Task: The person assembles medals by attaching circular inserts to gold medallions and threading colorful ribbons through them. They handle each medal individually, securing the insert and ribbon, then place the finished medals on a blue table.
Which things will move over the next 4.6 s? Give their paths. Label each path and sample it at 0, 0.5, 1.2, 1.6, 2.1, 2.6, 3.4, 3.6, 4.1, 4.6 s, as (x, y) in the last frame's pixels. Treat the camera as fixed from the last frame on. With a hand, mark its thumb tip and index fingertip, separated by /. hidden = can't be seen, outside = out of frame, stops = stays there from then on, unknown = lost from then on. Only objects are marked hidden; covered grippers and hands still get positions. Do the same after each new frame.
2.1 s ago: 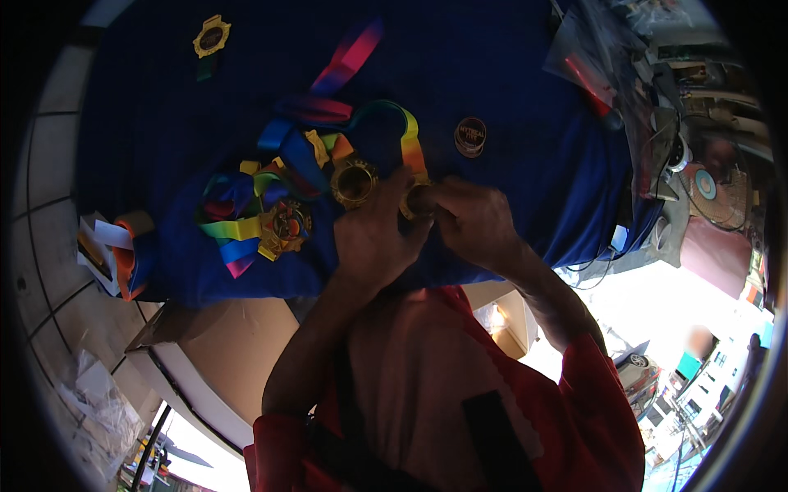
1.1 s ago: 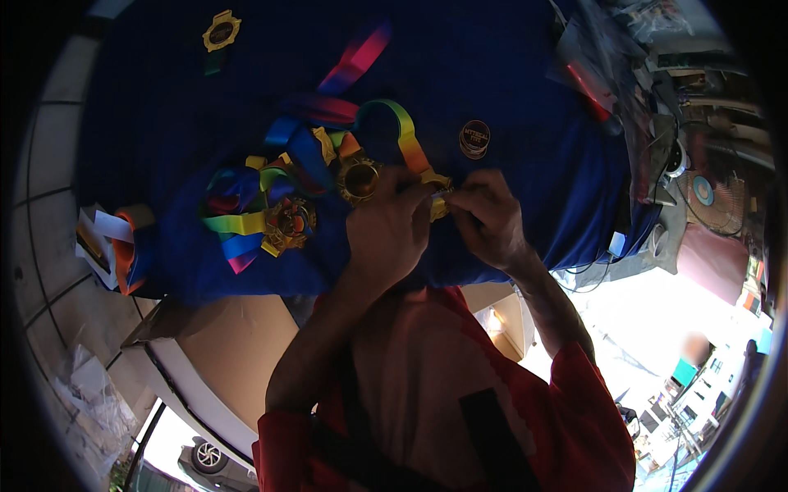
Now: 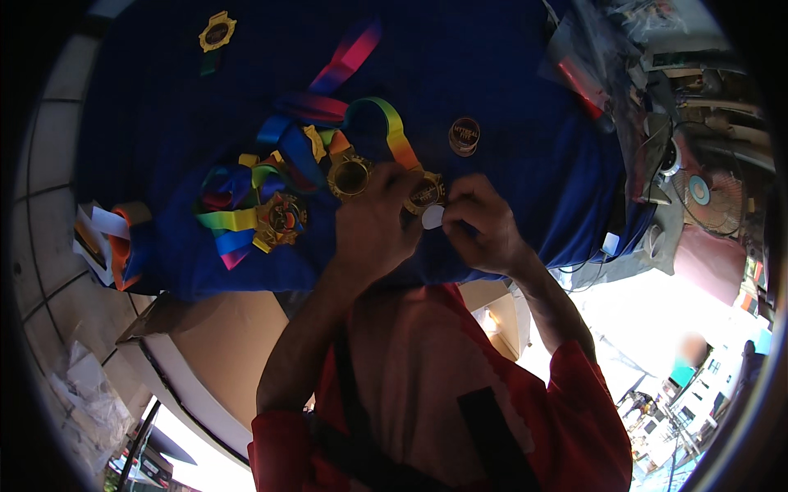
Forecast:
gold medal with rainbow ribbon: (424, 193) (419, 187) (424, 184) (424, 184) (427, 184) (427, 184) (425, 186) (423, 189) (415, 186) (413, 180)
white backing paper: (432, 216) (466, 121) stops
left hand: (417, 220)/(421, 176) (421, 208)/(408, 155) (426, 206)/(416, 165) (427, 205)/(417, 167) (431, 205)/(418, 168) (434, 205)/(417, 169) (432, 202)/(417, 163) (434, 203)/(417, 166) (429, 201)/(410, 163) (427, 200)/(386, 155)
right hand: (451, 219)/(450, 216) (440, 199)/(425, 187) (445, 198)/(429, 184) (450, 198)/(431, 182) (450, 195)/(435, 185) (450, 198)/(434, 189) (442, 184)/(433, 174) (440, 195)/(427, 186) (436, 196)/(427, 187) (436, 188)/(421, 186)

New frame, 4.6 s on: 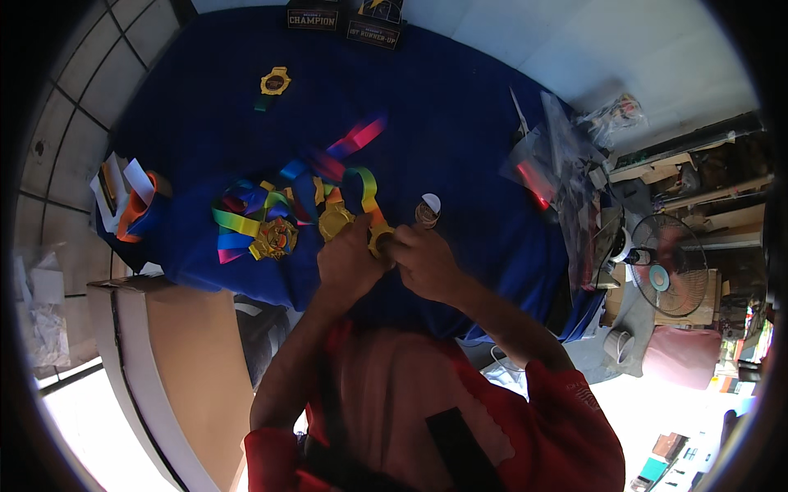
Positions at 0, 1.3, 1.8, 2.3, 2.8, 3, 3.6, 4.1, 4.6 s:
gold medal with rainbow ribbon: (383, 242) (233, 269) (176, 372) (276, 378) hidden outside hidden outside outside
left hand: (391, 263)/(367, 220) (279, 255)/(276, 244) (227, 307)/(226, 284) unknown
right hand: (401, 255)/(389, 250) (580, 47)/outside unknown

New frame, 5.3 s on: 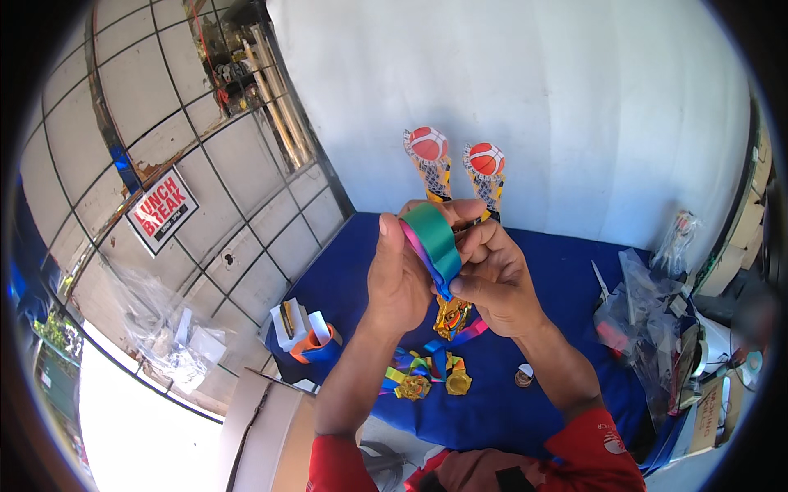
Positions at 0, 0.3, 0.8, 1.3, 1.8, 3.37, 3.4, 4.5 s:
gold medal with rainbow ribbon: (451, 316) (457, 327) (452, 334) (489, 295) (482, 272) (445, 294) stops
left hand: (374, 218)/(456, 216) (363, 213)/(442, 216) (423, 257)/(469, 280) (506, 345)/(522, 313) (465, 299)/(474, 284) (442, 310)/(433, 304) (442, 312)/(433, 306) (443, 320)/(440, 312)
right hand: (453, 289)/(465, 249) (456, 307)/(466, 271) (442, 308)/(445, 275) (499, 292)/(498, 282) (500, 289)/(472, 260) (440, 288)/(442, 293) (441, 290)/(442, 293) (445, 291)/(445, 285)

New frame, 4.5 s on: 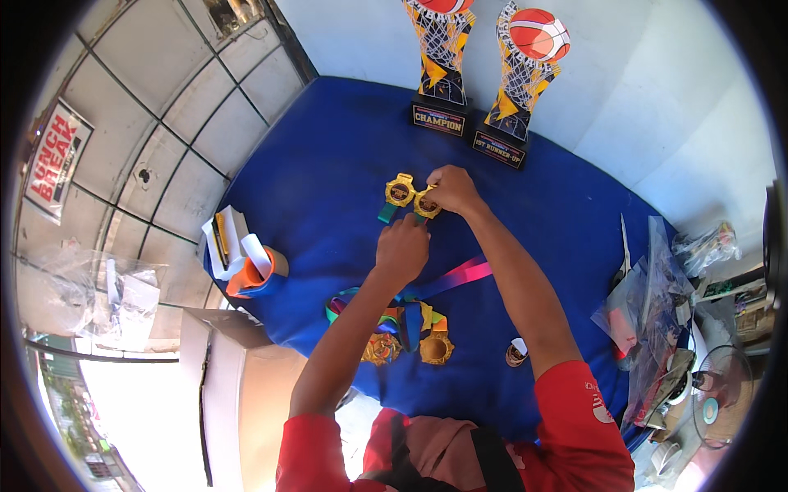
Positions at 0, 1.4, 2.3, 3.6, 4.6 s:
gold medal with rainbow ribbon: (435, 349) (470, 410) stops
white backing paper: (520, 346) (523, 350) (457, 384) hidden hidden
round dark printed sticker insert: (515, 354) (515, 354) hidden (517, 354) (493, 391)
left hand: (424, 241)/(420, 229) (466, 404)/(473, 394) (434, 369)/(437, 360) (209, 288)/(206, 278) (482, 396)/(489, 375)
right hand: (431, 197)/(431, 188) (526, 348)/(525, 342) (494, 379)/(498, 364) (519, 362)/(528, 352) (511, 386)/(510, 378)

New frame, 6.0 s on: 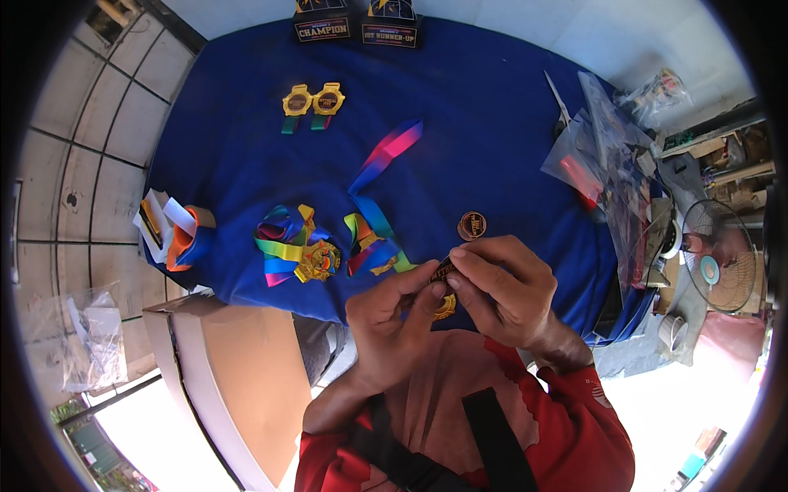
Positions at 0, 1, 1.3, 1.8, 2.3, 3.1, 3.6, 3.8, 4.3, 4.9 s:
round dark printed sticker insert: (441, 271) (442, 276) (445, 280) (451, 296) (458, 325) (454, 299) (438, 311) (444, 306) (441, 309) (437, 307)
left hand: (432, 289)/(433, 262) (431, 296)/(431, 268) (436, 299)/(418, 256) (436, 302)/(423, 264) (443, 325)/(447, 331) (432, 309)/(437, 296) (429, 318)/(428, 321) (434, 313)/(433, 319) (432, 306)/(432, 319) (428, 304)/(429, 319)
right hand: (456, 281)/(453, 255) (459, 281)/(454, 274) (462, 286)/(460, 280) (461, 306)/(472, 311) (474, 317)/(482, 307) (465, 299)/(459, 293) (450, 311)/(451, 307) (455, 307)/(456, 306) (455, 311)/(451, 304) (453, 307)/(448, 300)

